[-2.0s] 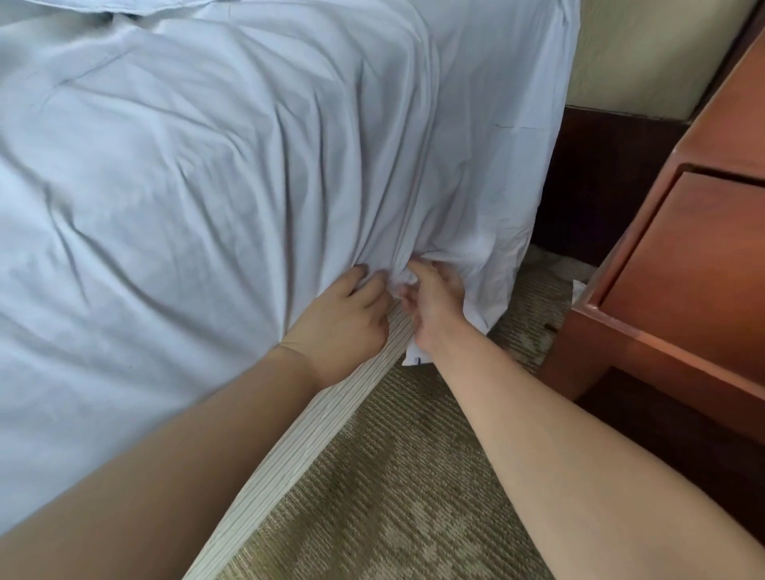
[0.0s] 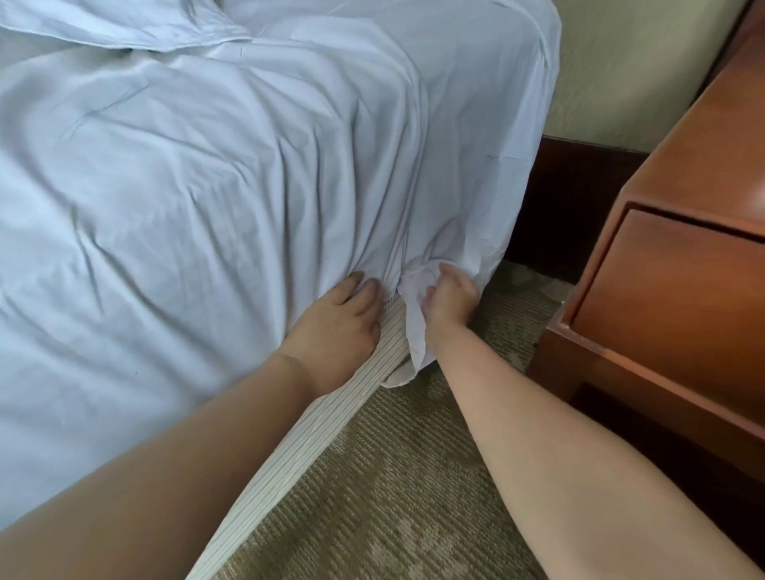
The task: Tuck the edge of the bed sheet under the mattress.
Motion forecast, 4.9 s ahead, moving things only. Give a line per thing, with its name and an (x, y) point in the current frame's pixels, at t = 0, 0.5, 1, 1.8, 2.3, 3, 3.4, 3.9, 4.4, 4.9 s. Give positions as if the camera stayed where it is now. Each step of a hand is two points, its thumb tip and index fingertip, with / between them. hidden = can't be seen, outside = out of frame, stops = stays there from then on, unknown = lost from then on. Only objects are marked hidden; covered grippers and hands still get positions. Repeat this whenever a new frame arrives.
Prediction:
white bed sheet: (263, 203) (269, 192) (254, 114) outside outside outside outside outside outside outside
left hand: (362, 323)/(354, 320) (405, 301)/(400, 321) (336, 258)/(347, 256) outside outside outside outside outside/(496, 3) outside/(487, 11) outside/(458, 25)

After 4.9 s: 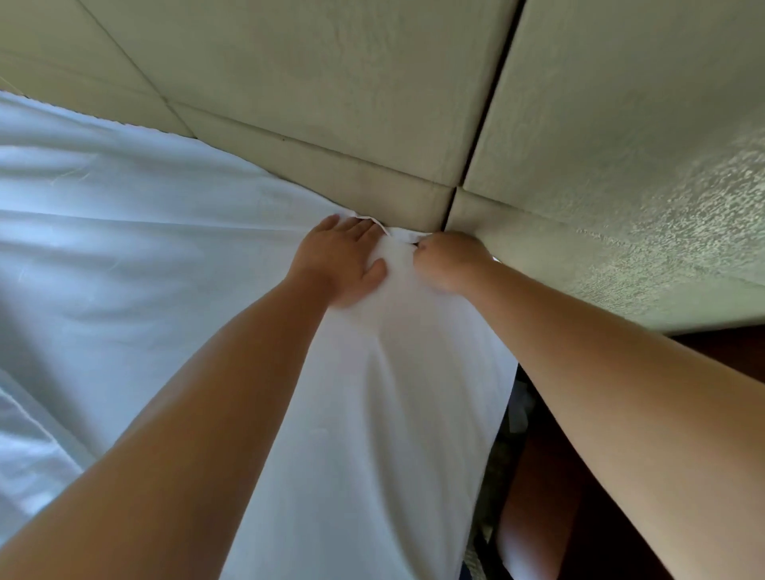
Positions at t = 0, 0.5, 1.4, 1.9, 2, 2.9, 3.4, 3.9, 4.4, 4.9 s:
white bed sheet: (227, 287) (189, 280) (219, 331) (178, 312) (182, 311) (174, 315) (185, 316) (185, 327) (173, 330) (177, 318)
left hand: (388, 258)/(377, 221) (349, 240)/(348, 207) (204, 175)/(203, 160) (168, 156)/(179, 153) (177, 154)/(179, 141) (162, 168)/(155, 172) (146, 178)/(173, 154) (141, 205)/(141, 206) (154, 179)/(156, 170) (119, 163)/(138, 168)
right hand: (423, 250)/(421, 255) (377, 254)/(387, 223) (268, 187)/(267, 178) (249, 167)/(246, 161) (242, 170)/(239, 144) (229, 169)/(230, 173) (251, 182)/(236, 181) (216, 201)/(221, 209) (222, 153)/(237, 165) (214, 173)/(196, 144)

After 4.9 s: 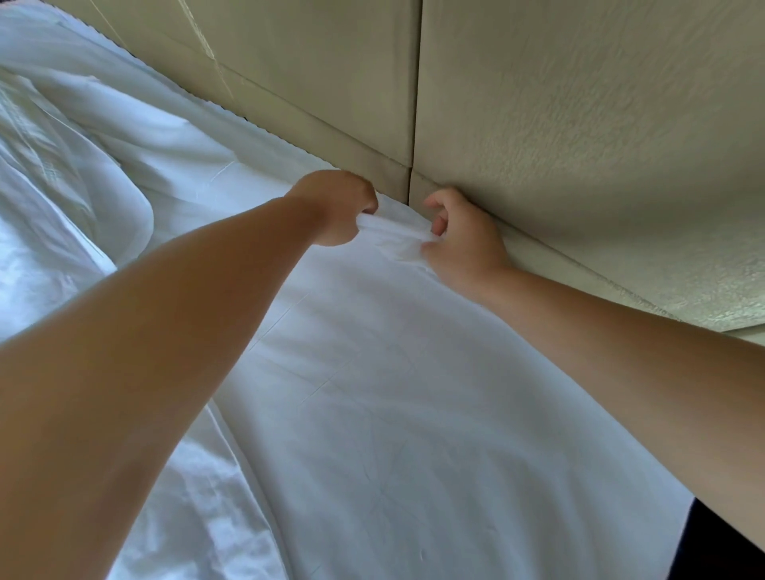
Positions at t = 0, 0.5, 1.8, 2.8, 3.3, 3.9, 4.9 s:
white bed sheet: (353, 365) (355, 345) (362, 341) (345, 332) (326, 327) (293, 307) (383, 368)
left hand: (343, 211)/(354, 217) (348, 146)/(375, 140) (393, 226)/(394, 220) (363, 218)/(367, 197) (323, 221)/(318, 215) (288, 215)/(287, 184) (427, 253)/(448, 233)
right hand: (432, 242)/(420, 211) (447, 216)/(442, 211) (422, 250)/(423, 262) (401, 230)/(397, 227) (377, 221)/(377, 234) (318, 184)/(327, 195) (471, 279)/(469, 283)

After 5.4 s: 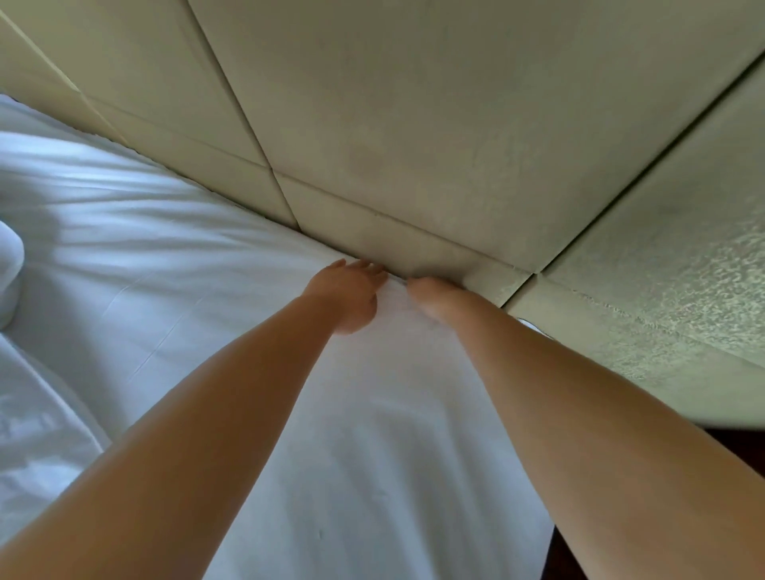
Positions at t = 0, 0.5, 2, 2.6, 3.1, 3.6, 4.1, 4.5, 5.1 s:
white bed sheet: (335, 389) (355, 410) outside stops
left hand: (370, 283)/(386, 259) (383, 302)/(407, 271) unknown
right hand: (412, 280)/(409, 292) (443, 292)/(448, 310) unknown

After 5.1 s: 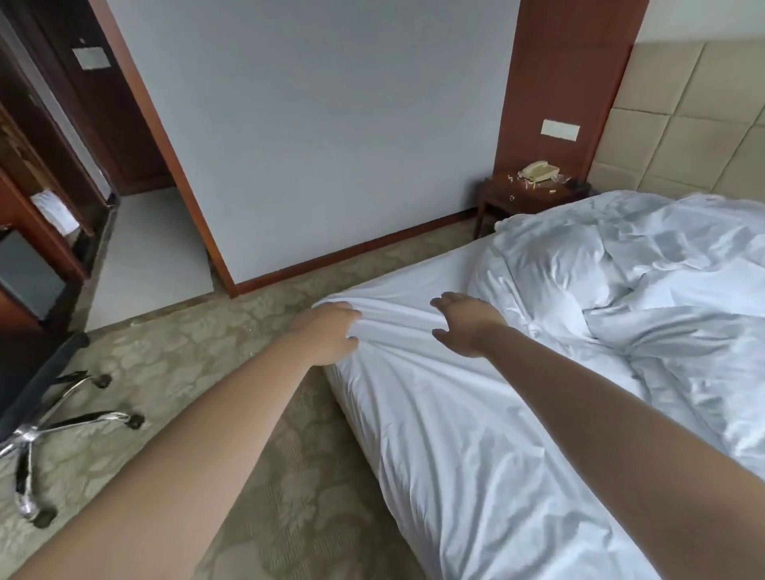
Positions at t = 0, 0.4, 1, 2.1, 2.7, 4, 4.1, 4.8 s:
left hand: (358, 332)/(362, 307) (323, 234)/(331, 220) (346, 169)/(357, 163) (413, 136)/(426, 135) (478, 137)/(491, 137) (630, 150)/(641, 154) (638, 154)/(650, 159) (666, 194)/(675, 200)
right hand: (433, 326)/(432, 295) (385, 238)/(390, 220) (385, 179)/(395, 169) (420, 144)/(435, 137) (487, 146)/(502, 142) (642, 160)/(657, 160) (651, 164)/(665, 166) (674, 200)/(699, 198)

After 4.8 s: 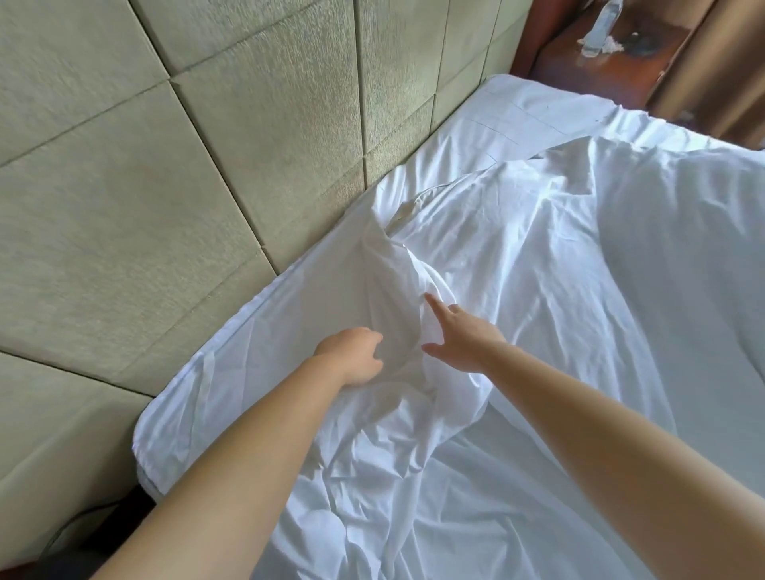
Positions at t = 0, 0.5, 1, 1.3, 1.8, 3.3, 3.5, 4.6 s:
white bed sheet: (382, 401) (363, 386) (292, 363) (287, 380) (275, 379) (296, 389) (293, 388) (305, 369)
left hand: (380, 358)/(384, 333) (364, 368)/(358, 323) (243, 301)/(254, 298) (213, 342)/(210, 338) (110, 350)/(128, 359) (211, 369)/(209, 356) (212, 364)/(217, 366) (230, 349)/(228, 368)
right hand: (424, 343)/(426, 287) (362, 289)/(352, 299) (241, 243)/(234, 246) (269, 280)/(268, 274) (236, 315)/(250, 308) (244, 329)/(245, 319) (238, 324)/(248, 324) (255, 320)/(262, 311)

